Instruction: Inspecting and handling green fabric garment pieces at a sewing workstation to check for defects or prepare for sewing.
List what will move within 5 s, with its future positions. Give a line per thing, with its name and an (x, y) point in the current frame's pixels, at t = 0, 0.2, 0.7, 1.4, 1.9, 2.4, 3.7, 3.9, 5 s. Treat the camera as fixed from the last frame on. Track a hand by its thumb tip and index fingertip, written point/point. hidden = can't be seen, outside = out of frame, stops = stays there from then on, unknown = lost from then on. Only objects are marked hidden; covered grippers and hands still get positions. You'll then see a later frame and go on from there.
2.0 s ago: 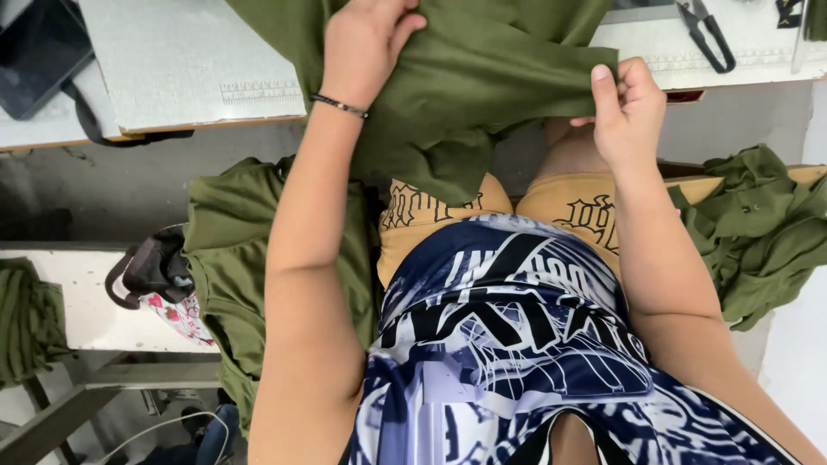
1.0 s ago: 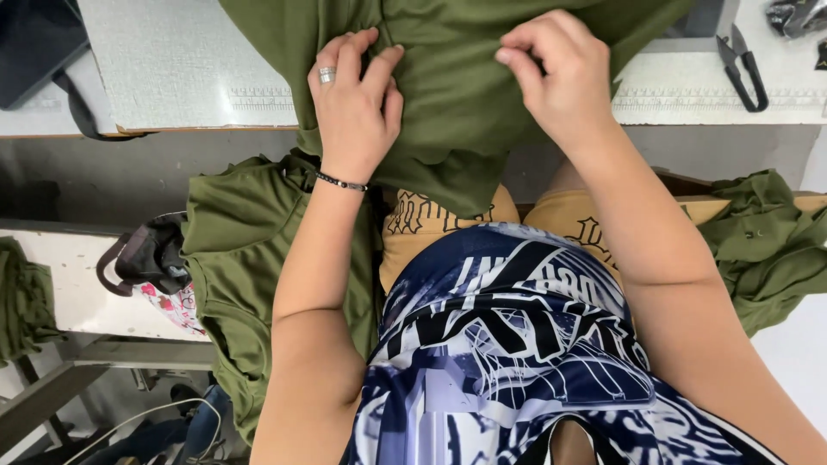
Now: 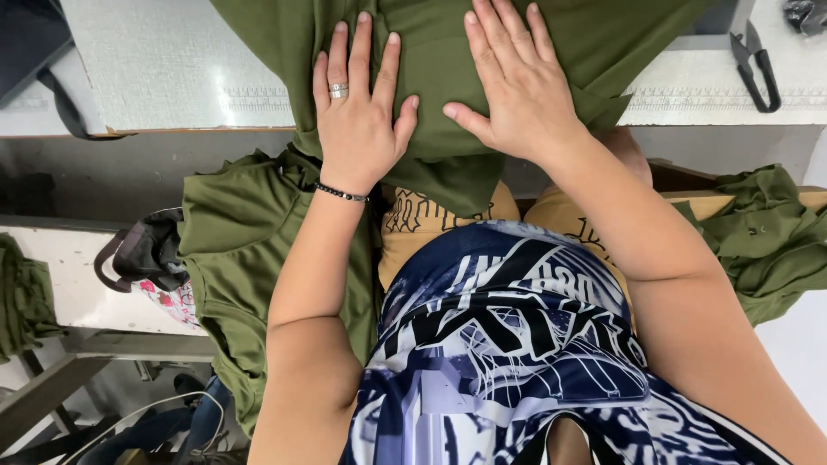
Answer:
olive green garment: (433, 78) (437, 79) (451, 82) (455, 123) (444, 99) (449, 89) (449, 90) stops
left hand: (417, 91)/(397, 35) (417, 90)/(395, 34) (375, 109)/(357, 118) (479, 287)/(478, 261) (394, 80)/(373, 99) (394, 62)/(370, 85) (390, 76)/(369, 87) (396, 88)/(371, 82) (554, 161)/(548, 152)
right hand: (442, 104)/(468, 15) (442, 103)/(475, 12) (467, 169)/(461, 157) (506, 302)/(490, 260) (481, 38)/(511, 45) unknown

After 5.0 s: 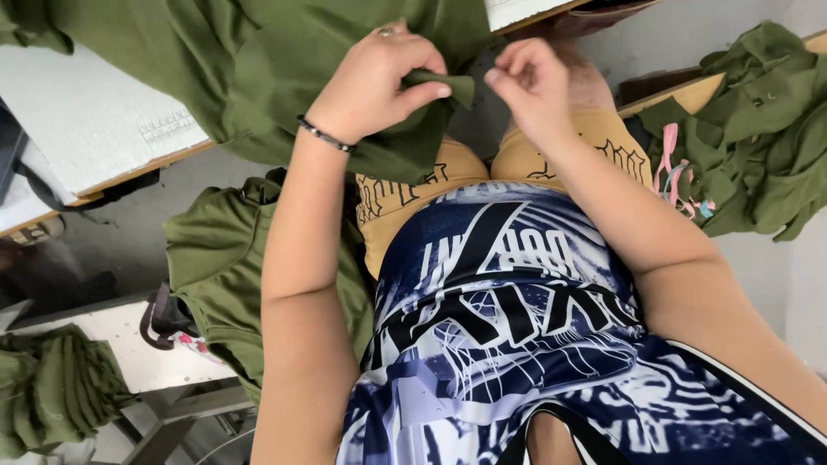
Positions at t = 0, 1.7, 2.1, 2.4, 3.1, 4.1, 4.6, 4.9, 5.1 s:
olive green garment: (317, 58) (402, 121) (344, 107) (335, 51) outside outside outside (327, 23) (243, 54)
right hand: (489, 74)/(513, 73) (471, 131)/(490, 75) (481, 121)/(504, 63) (475, 110)/(464, 83) outside outside (502, 78)/outside (512, 130)/(474, 68) (497, 114)/(458, 63)

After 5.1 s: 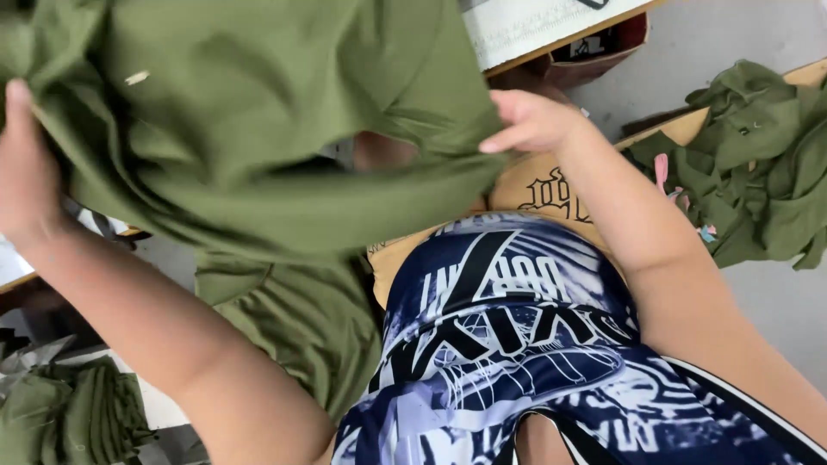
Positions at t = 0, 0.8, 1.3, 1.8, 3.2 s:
olive green garment: (271, 110) (305, 77) (300, 36) (278, 23) (273, 43)
left hand: (34, 93)/(43, 103) outside/(291, 22) (453, 83)/(460, 63) outside (464, 99)/(465, 102)
right hand: (484, 151)/(449, 111) (446, 79)/(474, 99) (476, 66)/(470, 68) (441, 5)/(443, 2) (462, 37)/(449, 34)

